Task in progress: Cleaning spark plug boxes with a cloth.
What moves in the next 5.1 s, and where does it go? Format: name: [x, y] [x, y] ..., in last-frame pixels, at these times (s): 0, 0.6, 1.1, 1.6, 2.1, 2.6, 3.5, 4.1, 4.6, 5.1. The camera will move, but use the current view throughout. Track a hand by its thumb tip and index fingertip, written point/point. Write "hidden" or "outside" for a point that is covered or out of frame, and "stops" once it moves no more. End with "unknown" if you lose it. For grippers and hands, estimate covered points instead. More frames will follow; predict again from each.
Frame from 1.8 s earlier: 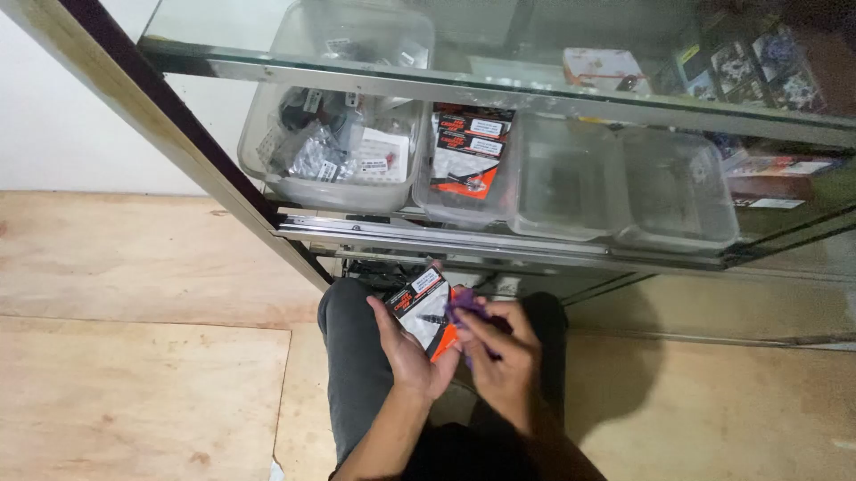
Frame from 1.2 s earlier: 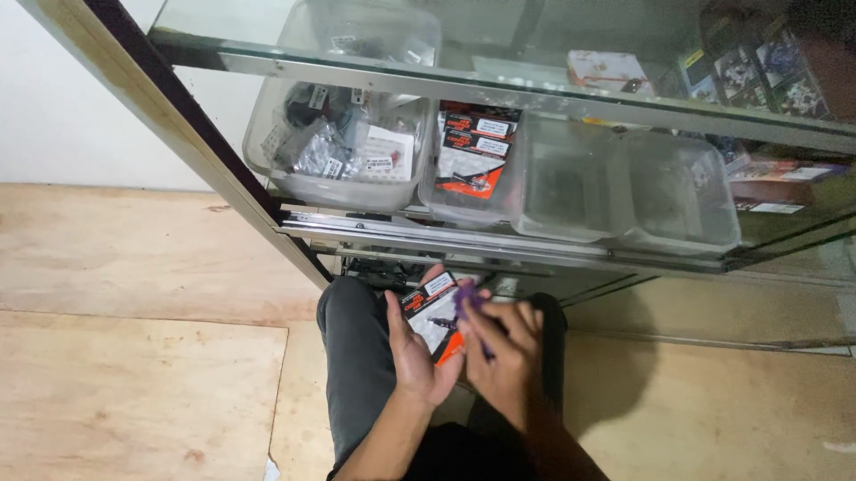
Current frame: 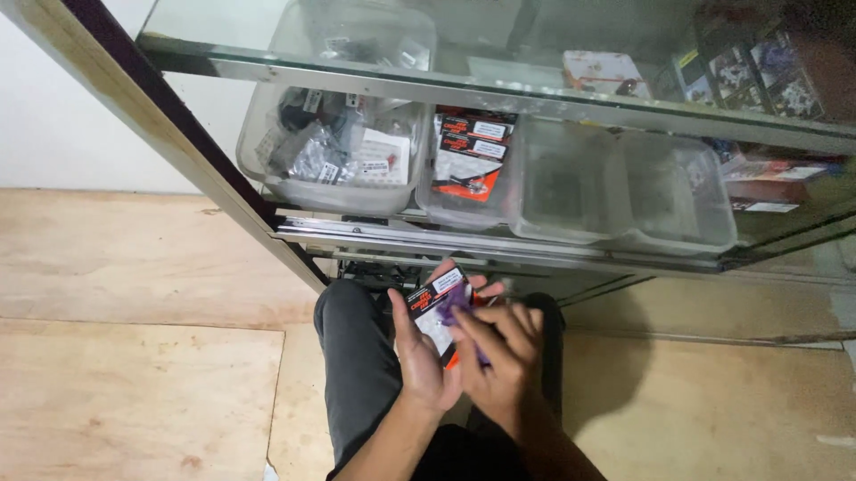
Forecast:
purple cloth: [457, 305] [531, 291] [499, 304] [451, 346] [452, 315] [438, 340] [497, 302] [487, 305] [463, 302] [443, 314]
orange and black spark plug pack: [440, 314] [459, 329] [457, 334] [438, 301] [427, 310] [424, 317] [440, 321] [455, 330] [462, 353] [472, 371]
left hand: [391, 295]/[450, 261] [395, 296]/[472, 272] [417, 290]/[474, 281] [379, 307]/[422, 253] [350, 322]/[417, 256] [352, 326]/[413, 264] [378, 316]/[434, 261] [415, 301]/[467, 294] [409, 311]/[489, 321] [430, 323]/[489, 329]
right hand: [454, 321]/[454, 308] [539, 299]/[545, 287] [489, 320]/[485, 319] [461, 352]/[455, 336] [452, 342]/[448, 330] [447, 367]/[440, 363] [490, 328]/[483, 314] [486, 316]/[484, 301] [480, 328]/[472, 316] [472, 345]/[464, 329]

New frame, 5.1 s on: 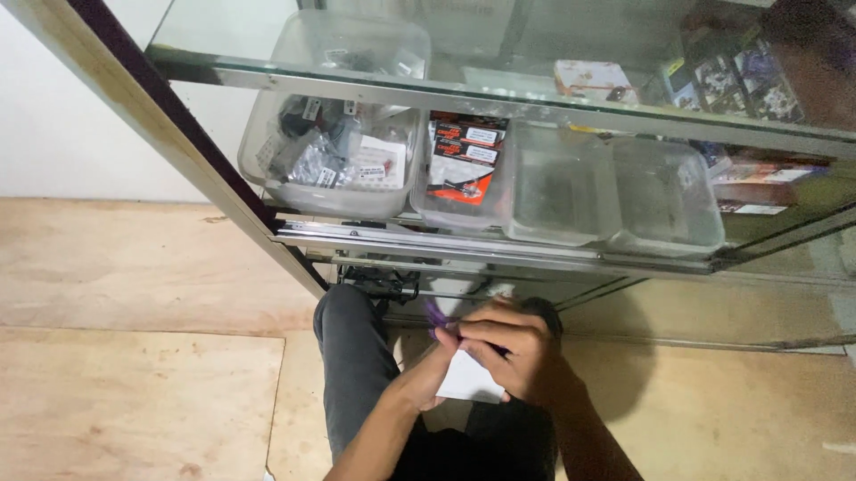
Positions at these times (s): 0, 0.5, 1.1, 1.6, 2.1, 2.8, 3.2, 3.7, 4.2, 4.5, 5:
purple cloth: [440, 318] [498, 301] [436, 342] [443, 308] [452, 281] [486, 310] [482, 338] [491, 332] [502, 322] [492, 345] [546, 322]
orange and black spark plug pack: [471, 375] [460, 303] [438, 308] [444, 338] [446, 330] [456, 340] [444, 346] [456, 302] [464, 316] [452, 312] [480, 323]
left hand: [428, 328]/[487, 333] [396, 303]/[449, 281] [385, 289]/[446, 273] [416, 307]/[475, 293] [422, 304]/[475, 303] [426, 294]/[492, 324] [418, 286]/[480, 336] [461, 328]/[458, 303] [468, 344]/[471, 318] [457, 336]/[457, 306] [475, 360]/[473, 326]
right hand: [469, 348]/[462, 333] [504, 317]/[506, 307] [457, 348]/[443, 337] [446, 318]/[445, 306] [451, 304]/[450, 285] [497, 315]/[494, 296] [474, 344]/[468, 331] [480, 327]/[487, 317] [498, 318]/[500, 314] [489, 332]/[487, 326] [520, 323]/[520, 313]

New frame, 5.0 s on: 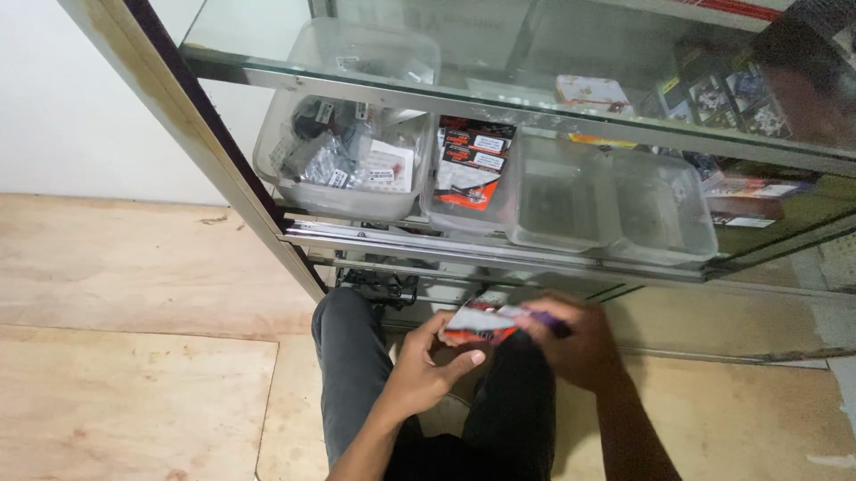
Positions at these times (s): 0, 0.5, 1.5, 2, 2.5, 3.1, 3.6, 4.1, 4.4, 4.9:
purple cloth: [546, 322] [556, 195] [524, 179] [523, 176] [525, 173] [632, 229] [482, 401] [495, 410] [488, 408] [470, 407]
orange and black spark plug pack: [481, 323] [470, 182] [468, 187] stops
orange and black spark plug pack: hidden hidden hidden hidden hidden hidden hidden hidden [407, 77] [385, 229]
left hand: [478, 360]/[475, 326] [481, 372]/[479, 340] [474, 368]/[471, 338] [472, 367]/[470, 338] [468, 365]/[465, 338] [410, 287]/[419, 277] [412, 116]/[412, 113] [393, 97]/[390, 96] [391, 98]/[396, 86] [367, 249]/[371, 258]
right hand: [521, 323]/[520, 314] [522, 188]/[525, 174] [498, 182]/[501, 176] [501, 182]/[503, 172] [498, 186]/[506, 163] [589, 239]/[609, 210] [474, 417]/[484, 400] [477, 425]/[487, 411] [478, 422]/[492, 412] [476, 423]/[479, 403]

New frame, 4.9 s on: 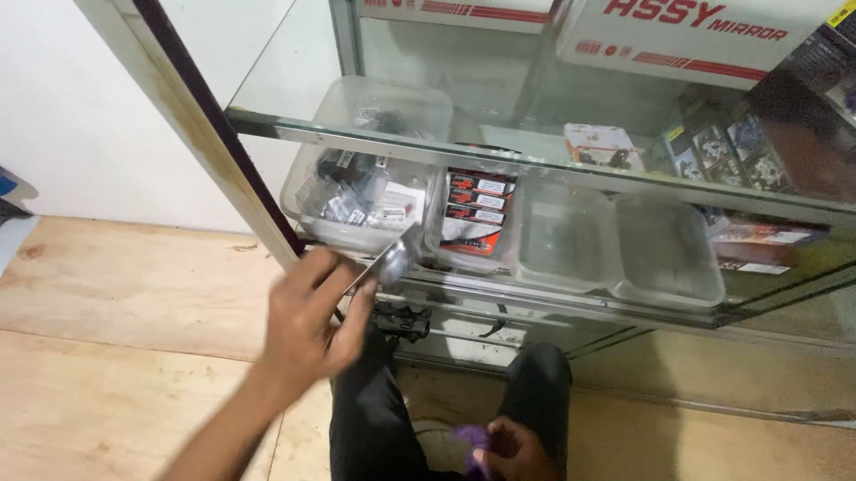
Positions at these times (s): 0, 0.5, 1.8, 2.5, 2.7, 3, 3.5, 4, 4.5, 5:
purple cloth: [475, 442] [519, 355] [486, 318] [517, 330] [477, 317] [471, 345] [477, 327] [480, 350] [466, 357] [480, 324]
orange and black spark plug pack: [384, 262] [437, 347] [456, 347] [448, 338] [448, 346] [435, 336] [454, 357] [447, 349] [431, 342] [456, 359]
left hand: [367, 279]/[370, 288] [412, 353]/[428, 339] [473, 376]/[465, 339] [461, 367]/[456, 327] [465, 374]/[459, 332] [453, 363]/[447, 326] [467, 383]/[464, 343] [461, 376]/[457, 335] [446, 368]/[441, 328] [469, 389]/[467, 350]
right hand: [481, 460]/[485, 439] [524, 357]/[542, 373] [484, 334]/[484, 323] [522, 350]/[521, 324] [482, 341]/[473, 316] [482, 382]/[468, 357] [488, 360]/[473, 324] [476, 379]/[473, 354] [470, 386]/[456, 364] [485, 348]/[476, 322]

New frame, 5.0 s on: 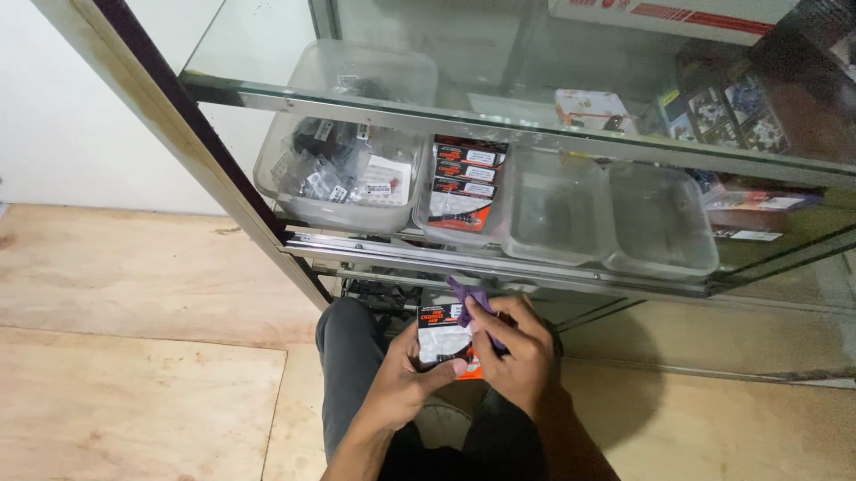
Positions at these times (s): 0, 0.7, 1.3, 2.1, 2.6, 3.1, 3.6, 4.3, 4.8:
purple cloth: [472, 303] [471, 292] [466, 294] [469, 338] [478, 306] [477, 300] [466, 314] [474, 302] [450, 318]
orange and black spark plug pack: [448, 339] [446, 336] [444, 339] [426, 311] [446, 335] [440, 330] [426, 323] [437, 330] [413, 314]
left hand: [462, 369]/[459, 330] [457, 364]/[453, 325] [458, 364]/[454, 332] [432, 327]/[424, 304] [453, 359]/[450, 331] [448, 350]/[448, 328] [437, 341]/[435, 325] [448, 351]/[444, 334] [425, 332]/[421, 317]
right hand: [478, 327]/[468, 301] [478, 327]/[469, 299] [477, 324]/[463, 295] [478, 345]/[478, 334] [477, 329]/[475, 314] [472, 330]/[466, 311] [462, 340]/[456, 325] [474, 328]/[462, 305] [448, 343]/[440, 321]

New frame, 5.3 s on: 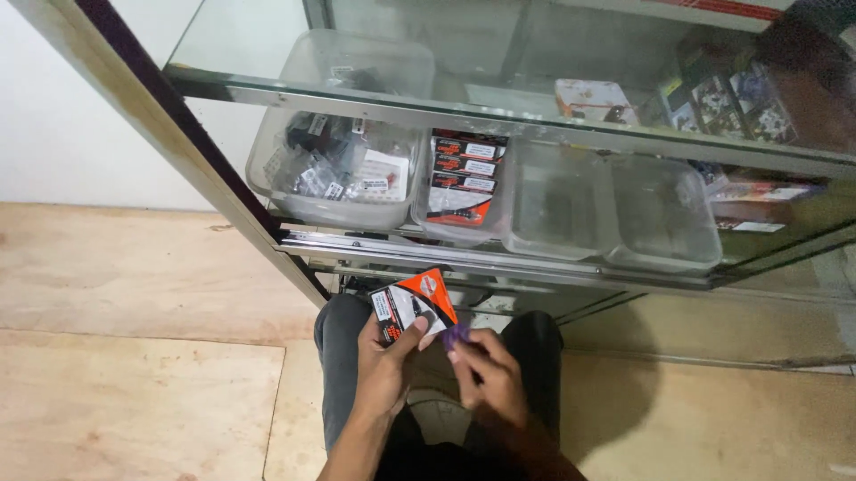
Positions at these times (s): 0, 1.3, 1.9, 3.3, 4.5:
purple cloth: [456, 337] [459, 317] [450, 345] [506, 348] [474, 311]
orange and black spark plug pack: [413, 309] [420, 317] [428, 320] [463, 345] [447, 339]
left hand: [420, 325]/[415, 308] [427, 323]/[429, 307] [435, 328]/[439, 317] [465, 364]/[457, 333] [461, 354]/[460, 327]
right hand: [452, 357]/[447, 345] [460, 354]/[455, 331] [452, 370]/[443, 354] [505, 334]/[509, 330] [478, 341]/[470, 320]

